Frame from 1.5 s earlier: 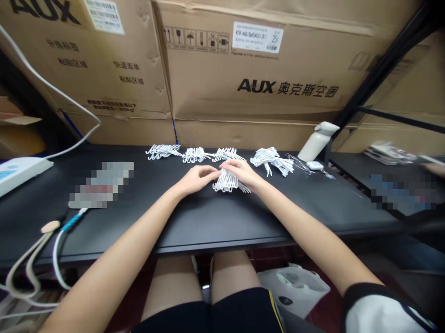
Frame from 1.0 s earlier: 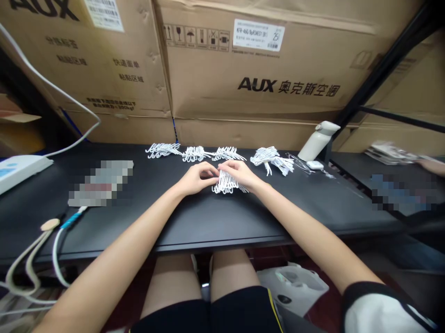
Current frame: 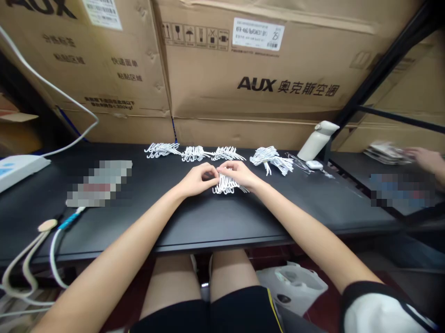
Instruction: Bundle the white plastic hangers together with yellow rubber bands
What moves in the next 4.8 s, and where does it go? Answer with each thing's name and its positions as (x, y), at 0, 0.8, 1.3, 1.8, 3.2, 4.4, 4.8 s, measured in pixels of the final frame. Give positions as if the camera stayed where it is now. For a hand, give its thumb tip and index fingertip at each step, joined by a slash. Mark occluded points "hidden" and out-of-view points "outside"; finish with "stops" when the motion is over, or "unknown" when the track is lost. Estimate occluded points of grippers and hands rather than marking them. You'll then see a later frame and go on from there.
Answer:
bundle of white plastic hangers: (227, 183) (226, 184) (227, 186) (226, 183) (215, 184) (218, 175) (214, 175)
left hand: (221, 181)/(218, 181) (221, 182)/(219, 180) (222, 187)/(219, 186) (222, 184)/(218, 183) (218, 171)/(216, 169) (220, 183)/(215, 171) (221, 186)/(216, 173)
right hand: (218, 170)/(218, 173) (217, 170)/(217, 174) (217, 175)/(216, 178) (218, 169)/(218, 170) (219, 166)/(220, 170) (223, 163)/(223, 160) (215, 173)/(217, 174)

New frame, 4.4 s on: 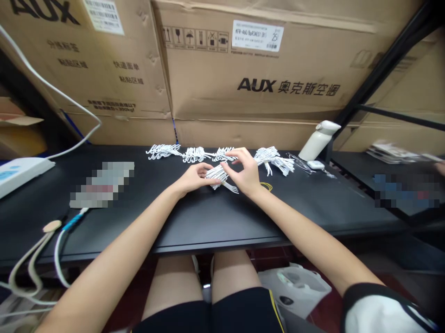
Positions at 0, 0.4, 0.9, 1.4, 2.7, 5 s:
right hand: (223, 165)/(223, 161) (216, 174)/(217, 175) (217, 172)/(218, 174) (219, 171)/(220, 173) (220, 184)/(223, 184) (221, 180)/(222, 182)

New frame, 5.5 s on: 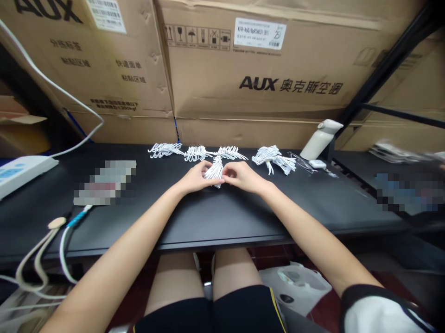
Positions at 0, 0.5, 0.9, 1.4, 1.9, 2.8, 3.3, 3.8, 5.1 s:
left hand: (220, 184)/(214, 169) (222, 183)/(216, 170) (223, 183)/(219, 172) (222, 183)/(218, 172) (222, 176)/(218, 171) (220, 170)/(217, 170) stops
right hand: (221, 179)/(224, 180) (222, 179)/(226, 180) (225, 179)/(227, 179) (224, 174)/(225, 177) (225, 176)/(225, 176) (226, 175)/(225, 175) (229, 178)/(233, 177) (228, 179)/(234, 179) (228, 181)/(232, 182)

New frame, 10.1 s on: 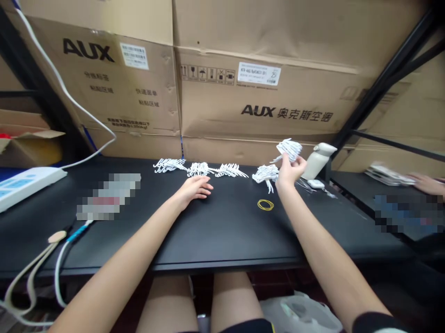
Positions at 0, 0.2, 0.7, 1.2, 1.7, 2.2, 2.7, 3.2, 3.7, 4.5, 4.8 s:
bundle of white plastic hangers: (289, 149) (265, 145) (255, 160) stops
bunch of white plastic hangers: (230, 170) (230, 170) (230, 170) (230, 170) (226, 171) (226, 182) (195, 190) (188, 191) (179, 192) stops
left hand: (211, 179)/(210, 180) (211, 178)/(209, 180) (212, 179)/(210, 181) (212, 180)/(210, 182) (211, 180)/(210, 182) (191, 162)/(195, 167) (189, 168)/(195, 160) (194, 176)/(191, 176) (193, 179)/(193, 180) (201, 169)/(206, 170) (186, 164)/(192, 166)
right hand: (284, 155)/(293, 152) (266, 151)/(270, 146) (257, 161)/(257, 160) (255, 153)/(256, 148) (219, 169)/(219, 164) (219, 180)/(221, 177) (178, 190)/(175, 186) (204, 186)/(203, 180) (215, 187)/(214, 183) (213, 178)/(214, 182) (198, 201)/(195, 193)

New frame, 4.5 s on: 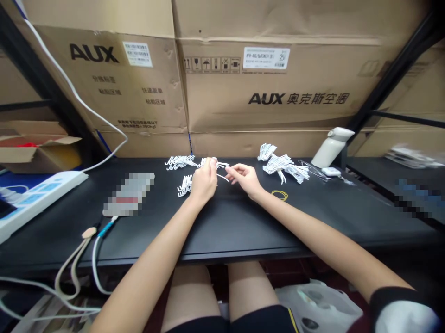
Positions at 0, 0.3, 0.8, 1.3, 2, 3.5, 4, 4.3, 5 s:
single white plastic hanger: hidden hidden hidden (219, 177) (223, 165) (217, 177) (220, 182) (220, 184) (219, 179)
left hand: (213, 162)/(218, 163) (198, 159)/(203, 161) (203, 161)/(206, 163) (204, 162)/(207, 164) unknown
right hand: (225, 171)/(226, 175) (212, 194)/(207, 186) (215, 198)/(212, 185) (230, 182)/(228, 181) (234, 170)/(231, 171) (226, 180)/(229, 182) (225, 184)/(228, 187) (225, 187)/(229, 190) (224, 189)/(227, 194)

